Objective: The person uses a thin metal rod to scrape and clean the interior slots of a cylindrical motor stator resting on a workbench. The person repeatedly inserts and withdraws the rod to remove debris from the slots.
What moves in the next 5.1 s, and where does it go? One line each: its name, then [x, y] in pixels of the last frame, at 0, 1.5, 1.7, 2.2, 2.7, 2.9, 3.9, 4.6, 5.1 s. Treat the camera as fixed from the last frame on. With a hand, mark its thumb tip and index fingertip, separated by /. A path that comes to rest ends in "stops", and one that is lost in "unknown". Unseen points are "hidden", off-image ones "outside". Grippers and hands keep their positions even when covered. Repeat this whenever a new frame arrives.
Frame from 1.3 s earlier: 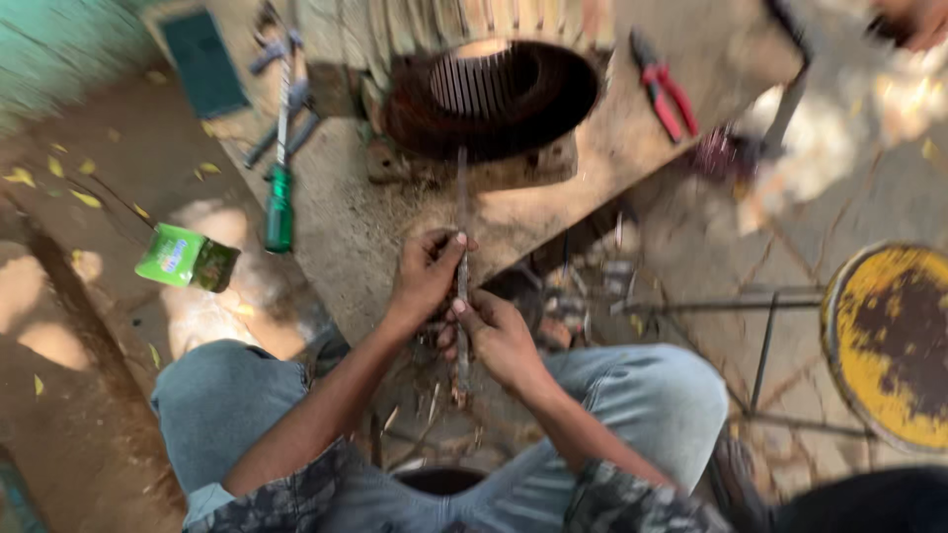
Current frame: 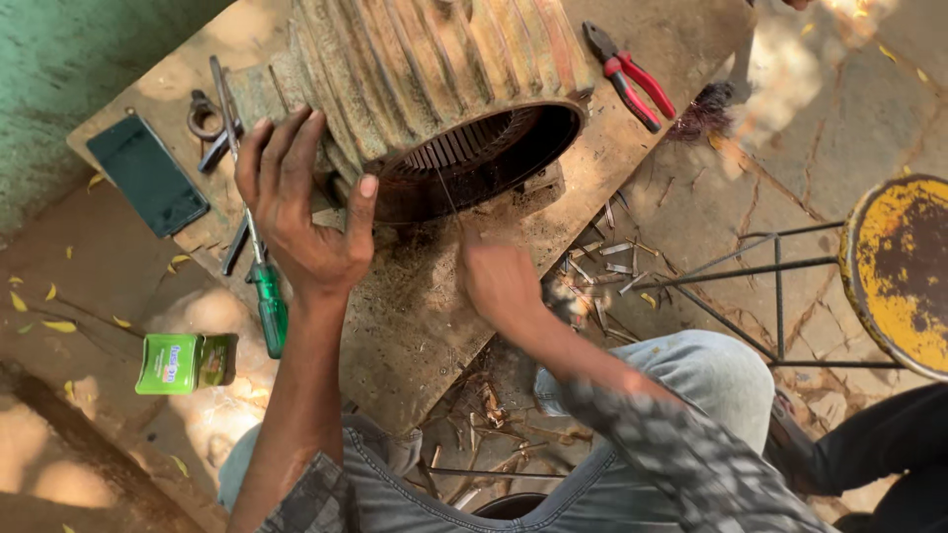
thin flat metal rod: [455, 212] hidden hidden hidden hidden hidden [458, 185] [472, 226] [460, 177]
left hand: [373, 173]/[324, 116] [381, 167]/[332, 116] [379, 163]/[327, 107] [379, 162]/[327, 107] [375, 163]/[329, 111] [377, 164]/[330, 116] [384, 173]/[343, 128] [389, 177]/[349, 135] [385, 168]/[341, 122]
right hand: [472, 244]/[477, 254] [457, 248]/[463, 267] [465, 216]/[463, 223] [462, 208]/[468, 218] [459, 210]/[464, 213] [459, 201]/[461, 214] [463, 200]/[455, 227] [468, 209]/[465, 222] [464, 184]/[459, 206]

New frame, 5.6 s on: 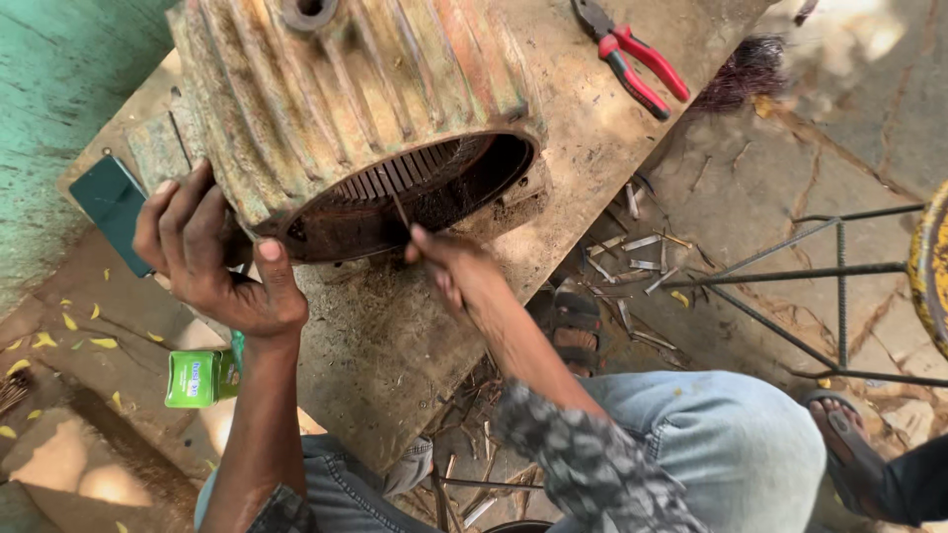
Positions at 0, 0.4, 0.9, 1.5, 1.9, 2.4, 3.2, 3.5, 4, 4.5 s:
thin flat metal rod: [412, 230] [418, 219] [411, 212] [443, 344] [449, 318] [444, 297] [427, 259] [445, 287] [436, 299] [444, 272]
left hand: [269, 231]/[230, 179] [278, 242]/[239, 190] [276, 256]/[236, 199] [427, 322]/[457, 321] [436, 300]/[468, 310] [436, 289]/[467, 301] [407, 221]/[430, 268] [418, 227]/[444, 256] [426, 251]/[432, 272] [422, 230]/[445, 264]
right hand: [412, 211]/[406, 241] [419, 216]/[416, 250] [416, 220]/[412, 253] [446, 360]/[458, 357] [466, 92]/outside [480, 46]/outside [474, 52]/outside [471, 52]/outside [479, 47]/outside [487, 50]/outside

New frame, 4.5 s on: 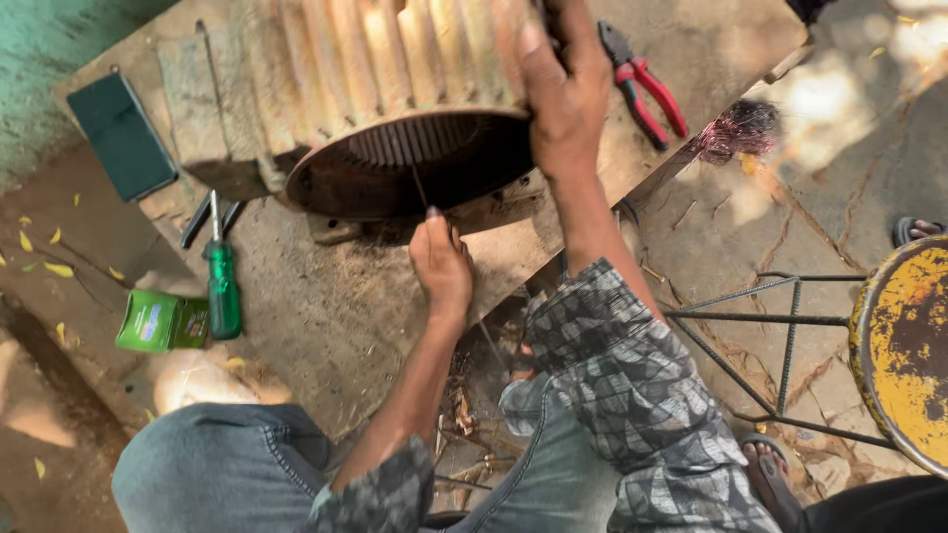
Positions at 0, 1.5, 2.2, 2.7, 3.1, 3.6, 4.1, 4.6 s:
thin flat metal rod: [443, 244] [427, 258] [419, 186] [419, 218] [426, 238] [432, 225] [417, 206] [420, 212]
left hand: [430, 203]/[445, 237] [427, 227]/[441, 259] [424, 200]/[427, 222] [427, 209]/[427, 239] [429, 222]/[426, 257] [427, 213]/[428, 248] [415, 185]/[420, 233] [414, 203]/[438, 240]
right hand: [531, 38]/outside [533, 47]/outside [534, 35]/outside [522, 39]/outside [527, 47]/outside [528, 50]/[525, 3] [526, 45]/outside [529, 41]/outside

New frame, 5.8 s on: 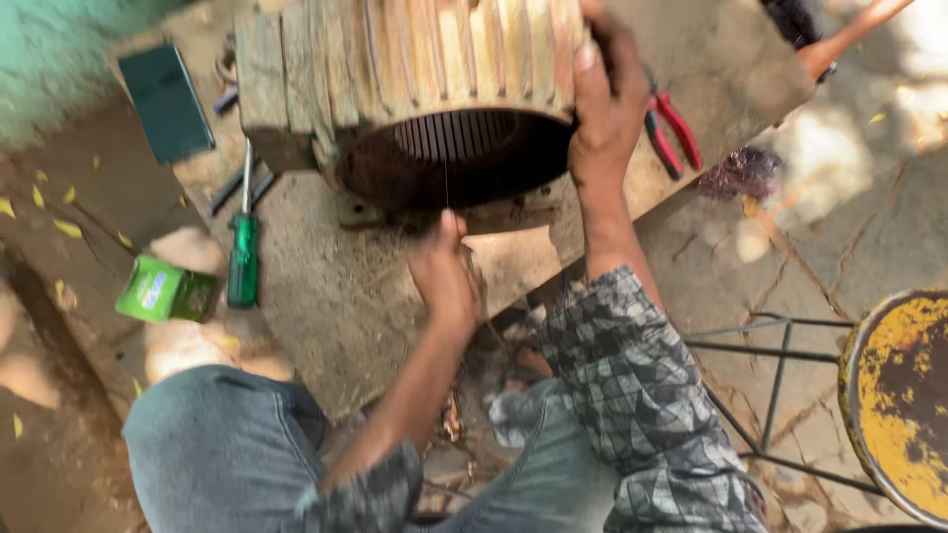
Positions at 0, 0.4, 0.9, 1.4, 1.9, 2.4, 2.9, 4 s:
thin flat metal rod: [452, 234] [448, 199] [469, 210] [472, 217] [460, 209] [474, 237] [467, 228] [460, 234]
left hand: [449, 204]/[465, 224] [442, 188]/[458, 223] [469, 197]/[484, 206] [465, 191]/[469, 203] [459, 211]/[471, 229] [458, 185]/[470, 190] [465, 197]/[476, 214] [452, 196]/[469, 229]
right hand: [591, 49]/[588, 1] [591, 45]/outside [595, 33]/outside [598, 27]/outside [594, 39]/outside [596, 27]/outside [601, 32]/outside [590, 40]/outside

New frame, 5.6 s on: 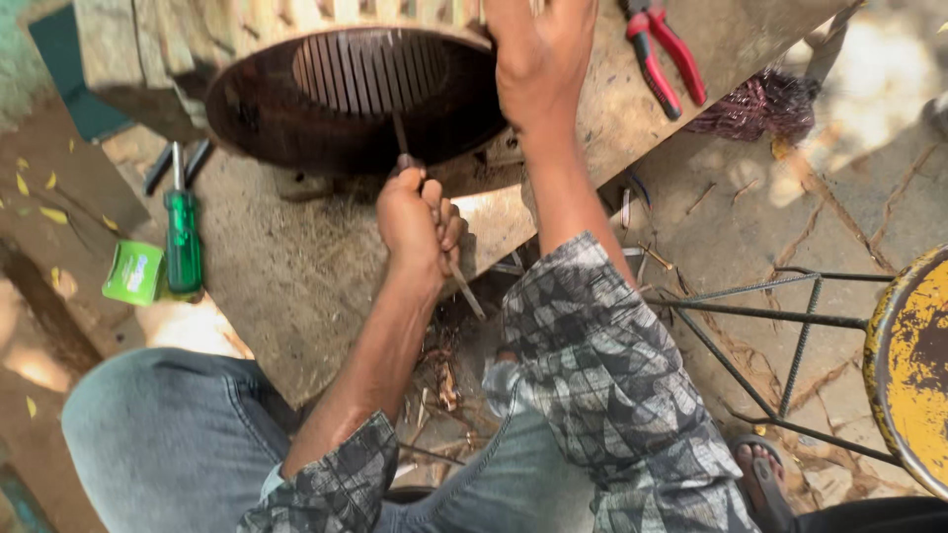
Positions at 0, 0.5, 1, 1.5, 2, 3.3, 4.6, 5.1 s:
thin flat metal rod: [427, 210] [422, 227] [417, 191] [412, 187] [413, 167] [443, 251] [415, 192] [438, 232]
left hand: [410, 140]/[412, 184] [413, 162]/[412, 196] [406, 165]/[415, 187] [395, 161]/[430, 177] [400, 150]/[430, 165] [434, 239]/[457, 257] [404, 162]/[436, 180] [405, 151]/[433, 181]

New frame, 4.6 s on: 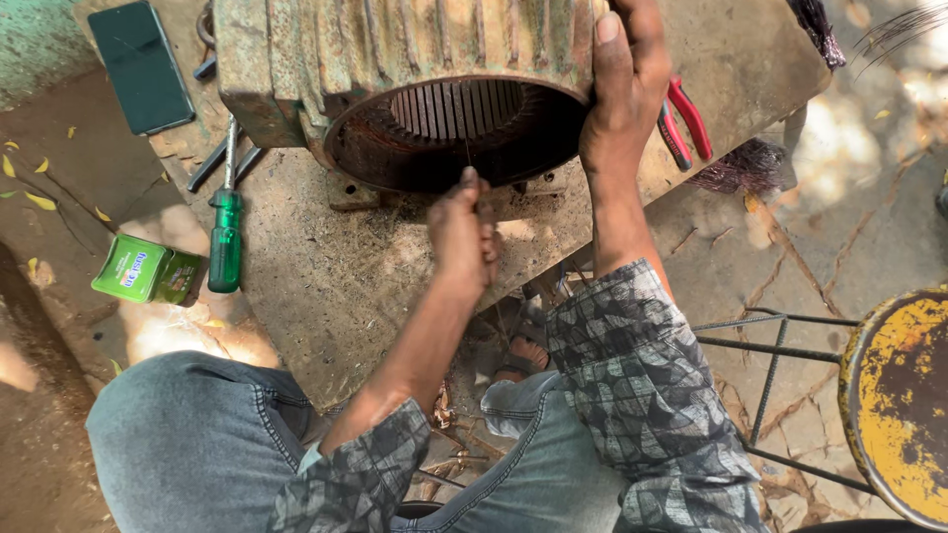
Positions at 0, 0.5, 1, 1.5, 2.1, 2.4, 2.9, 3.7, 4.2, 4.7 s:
thin flat metal rod: [477, 215] [488, 252] [487, 246] [490, 239] [485, 238] [474, 199] [482, 235] [467, 244] [456, 220] [492, 231]
left hand: [470, 188]/[497, 206] [469, 179]/[489, 208] [469, 178]/[490, 204] [468, 184]/[487, 199] [466, 173]/[485, 201] [468, 162]/[481, 197] [472, 169]/[492, 192] [464, 183]/[475, 207] [463, 205]/[464, 246] [493, 225]/[510, 246]
right hand: [611, 38]/outside [613, 36]/outside [605, 45]/[603, 15] [606, 45]/[608, 16] [613, 25]/outside [617, 22]/outside [617, 24]/outside [605, 49]/[598, 4] [582, 57]/[589, 11] [615, 34]/outside

